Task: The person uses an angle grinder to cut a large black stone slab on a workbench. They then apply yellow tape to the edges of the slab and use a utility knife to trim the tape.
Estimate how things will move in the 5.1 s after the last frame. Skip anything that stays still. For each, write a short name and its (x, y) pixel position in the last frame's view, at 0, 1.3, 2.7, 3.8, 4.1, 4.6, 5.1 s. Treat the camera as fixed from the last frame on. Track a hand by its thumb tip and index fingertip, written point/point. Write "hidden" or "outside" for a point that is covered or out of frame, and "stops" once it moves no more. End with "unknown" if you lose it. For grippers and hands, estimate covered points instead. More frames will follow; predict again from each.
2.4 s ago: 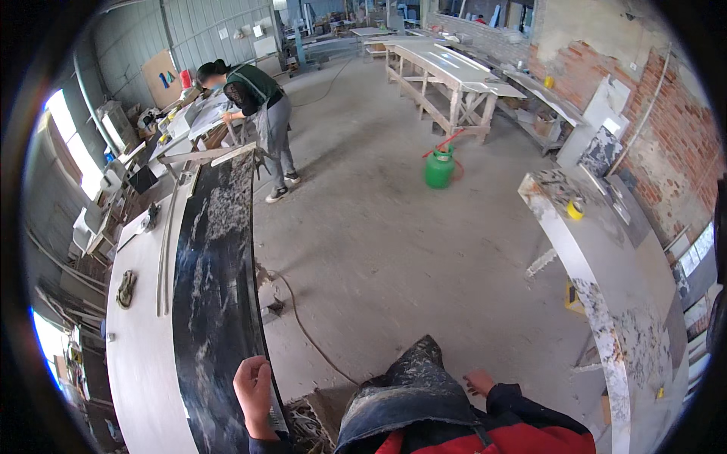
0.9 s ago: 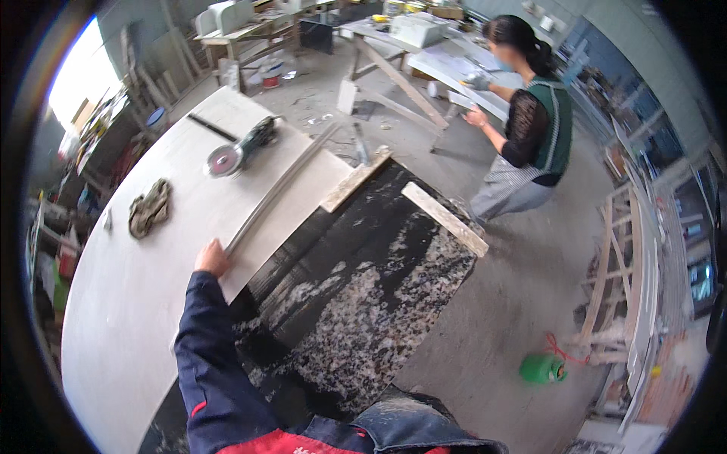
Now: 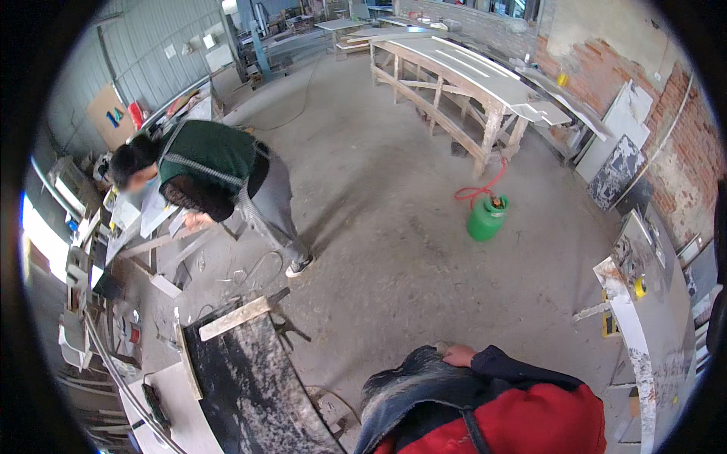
long thin pale edging strips: (120, 384) (542, 85) hidden hidden hidden hidden hidden
left hand: outside (513, 158)/(508, 147) (449, 169)/(438, 175) (479, 325)/(474, 335) (464, 357)/(460, 366) (363, 411)/(359, 411) (245, 334)/(243, 334)
right hand: (444, 359)/(447, 358) (501, 192)/(500, 203) (510, 122)/(500, 127) (412, 250)/(410, 250) (384, 291)/(385, 288) (326, 292)/(330, 292) (273, 301)/(280, 302)

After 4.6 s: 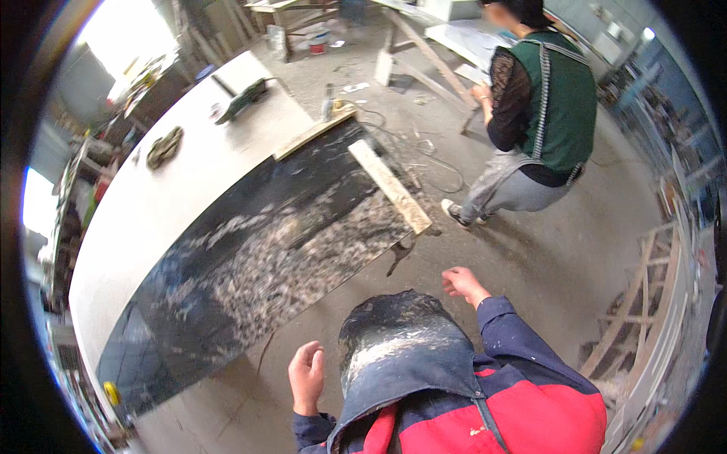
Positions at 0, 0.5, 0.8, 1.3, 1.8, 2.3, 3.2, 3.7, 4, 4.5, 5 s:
metal spring clamp: hidden (424, 244) (388, 224) (397, 210) (404, 205) (455, 161) (320, 391) hidden hidden hidden hidden
left hand: (320, 353)/(318, 345) (385, 215)/(383, 208) (409, 189)/(388, 183) (412, 183)/(401, 176) (411, 182)/(404, 176) (439, 170)/(435, 156) outside (328, 451)/(323, 447) (280, 419)/(275, 412) (336, 341)/(328, 333) (346, 340)/(336, 334)
right hand: (446, 275)/(445, 278) (423, 211)/(423, 218) (396, 216)/(400, 228) (400, 216)/(407, 222) (411, 209)/(405, 212) (469, 165)/(457, 148) (318, 375)/(321, 377) (295, 400)/(297, 396) (385, 313)/(382, 309) (445, 238)/(440, 219) (424, 203)/(418, 198)

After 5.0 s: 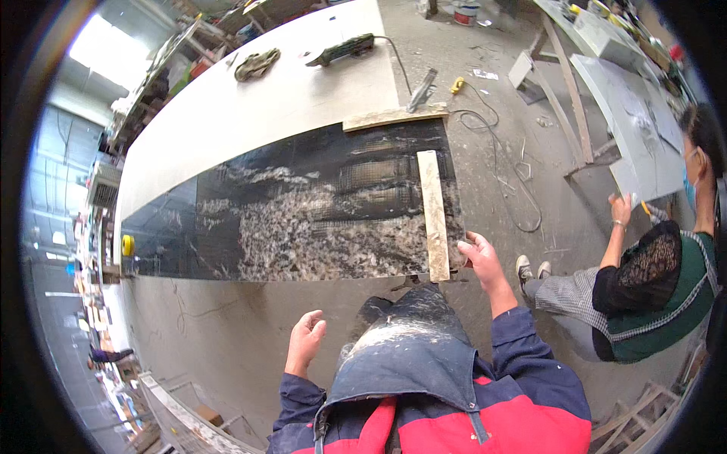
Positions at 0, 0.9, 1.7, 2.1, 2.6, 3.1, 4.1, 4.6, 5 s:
metal spring clamp: (407, 283) hidden (373, 299) (371, 329) (279, 301) hidden hidden hidden hidden
metal spring clamp: (457, 274) hidden (481, 294) (391, 329) (286, 290) hidden hidden hidden hidden
metal spring clamp: (421, 90) (421, 90) (421, 90) (421, 90) (421, 90) (421, 90) (421, 90) (422, 104) (434, 79)
left hand: (321, 322)/(319, 311) (405, 304)/(398, 283) (369, 312)/(359, 296) (382, 335)/(389, 338) (347, 389)/(352, 385) (293, 369)/(297, 364) (440, 221)/(424, 196) stops
right hand: (461, 243)/(463, 231) (452, 287)/(453, 256) (481, 309)/(488, 290) (388, 343)/(390, 337) (295, 288)/(301, 289) (357, 366)/(362, 365) (435, 69)/(439, 79) (423, 86)/(427, 94) (443, 63)/(445, 69)

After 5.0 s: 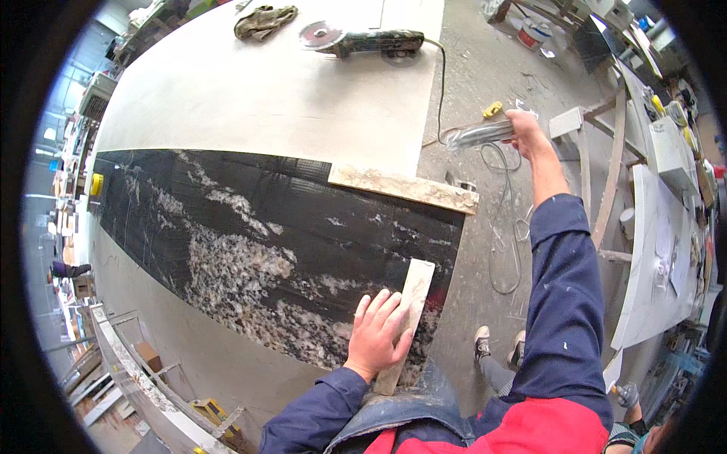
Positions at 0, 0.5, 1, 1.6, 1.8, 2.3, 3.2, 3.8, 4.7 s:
metal spring clamp: (479, 135) (324, 103) stops
metal spring clamp: (460, 183) (460, 183) (460, 183) (454, 193) (452, 193) (444, 196) (355, 92) stops
beige stone strip: (406, 323) (406, 323) (406, 323) (406, 323) (406, 323) (406, 323) (406, 323) (408, 312) (241, 411)
beige stone strip: (403, 188) (403, 188) (403, 188) (403, 188) (403, 188) (403, 188) (403, 188) (451, 146) (290, 430)
left hand: (409, 331)/(405, 305) (406, 331)/(403, 306) (397, 336)/(393, 312) (393, 342)/(383, 318) (393, 343)/(382, 320) (394, 347)/(381, 323) (403, 337)/(400, 311) (415, 351)/(388, 319) (243, 430)/(263, 407)
right hand: (500, 113)/(498, 120) (363, 84)/(387, 68) (470, 167)/(452, 175) (454, 164)/(431, 171) (455, 165)/(434, 172) (450, 167)/(449, 175) (411, 134)/(418, 100) (495, 196)/(501, 166) outside/(332, 448)

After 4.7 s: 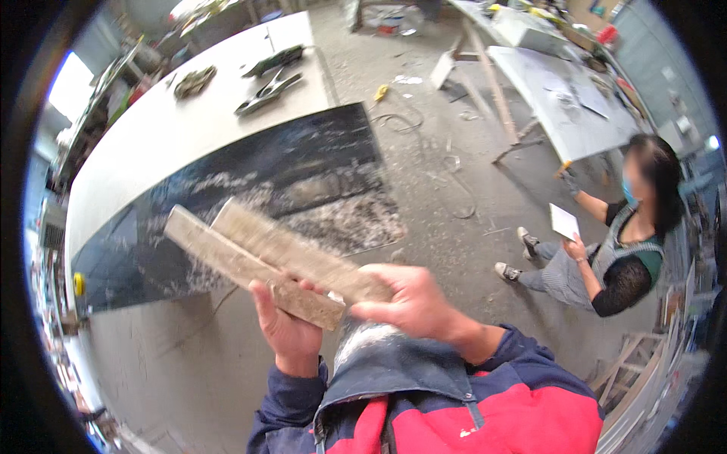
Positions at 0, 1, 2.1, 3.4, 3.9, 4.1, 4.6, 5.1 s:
beige stone strip: (252, 268) (294, 63) (226, 94) (225, 88) stops
beige stone strip: (301, 255) (301, 81) (224, 93) (220, 87) stops
teal angle grinder: (276, 61) (276, 61) (276, 61) (337, 13) outside outside outside (342, 22)
red cutting disc with silver rim: (244, 68) (244, 68) (244, 68) (308, 28) (313, 7) outside (312, 1) (302, 37)
small metal lock nut: (244, 66) (244, 66) (244, 66) hidden hidden hidden hidden (303, 31)
left hand: (256, 285)/(272, 255) (312, 106)/(296, 105) (227, 111)/(220, 114) (337, 19)/(310, 16) (334, 12)/outside (332, 5)/outside outside (320, 23)/(305, 24)
right hand: (359, 310)/(354, 280) (470, 133)/(461, 126) (333, 50)/(327, 50) (303, 43)/(302, 60) (311, 15)/(303, 32) (308, 4)/(296, 24) (307, 10)/(297, 25) (309, 33)/(307, 46)

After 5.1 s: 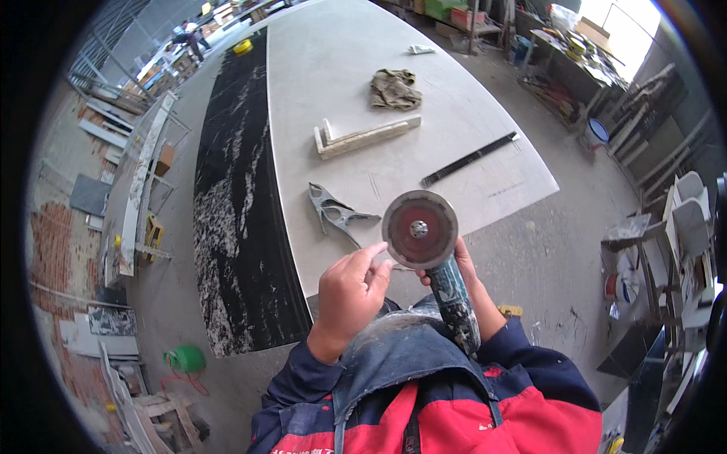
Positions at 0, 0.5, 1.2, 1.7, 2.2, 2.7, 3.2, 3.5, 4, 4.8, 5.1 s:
teal angle grinder: (450, 293) (442, 303) (450, 304) (480, 302) (495, 298) (461, 307) (452, 315) stops
red cutting disc with silver rim: (419, 229) (401, 247) (410, 252) (360, 204) (364, 186) stops
silver grinding disc: (408, 218) (408, 218) (408, 218) (408, 218) (420, 243) (425, 262) (397, 276) (395, 275) (390, 282) (398, 276) (397, 274)
small metal lock nut: (419, 229) (398, 248) (377, 287) hidden hidden hidden hidden hidden (405, 279) (394, 288) (391, 289)
left hand: (395, 267)/(387, 241) (399, 266)/(391, 252) (376, 265)/(382, 263) (357, 218)/(356, 224) (411, 269)/(409, 252) (404, 287)/(407, 272) (384, 305)/(385, 286) (380, 305)/(374, 284) (381, 299)/(385, 286) (399, 294)/(394, 286) (397, 295)/(394, 284)
right hand: (456, 232)/(418, 240) (434, 243)/(404, 259) (444, 248)/(414, 260) (486, 257)/(457, 261) (506, 256)/(477, 257) (446, 260)/(419, 276) (425, 265)/(400, 288) (425, 263)/(399, 285) (428, 263)/(404, 290) (421, 266)/(401, 294) (419, 267)/(400, 294)

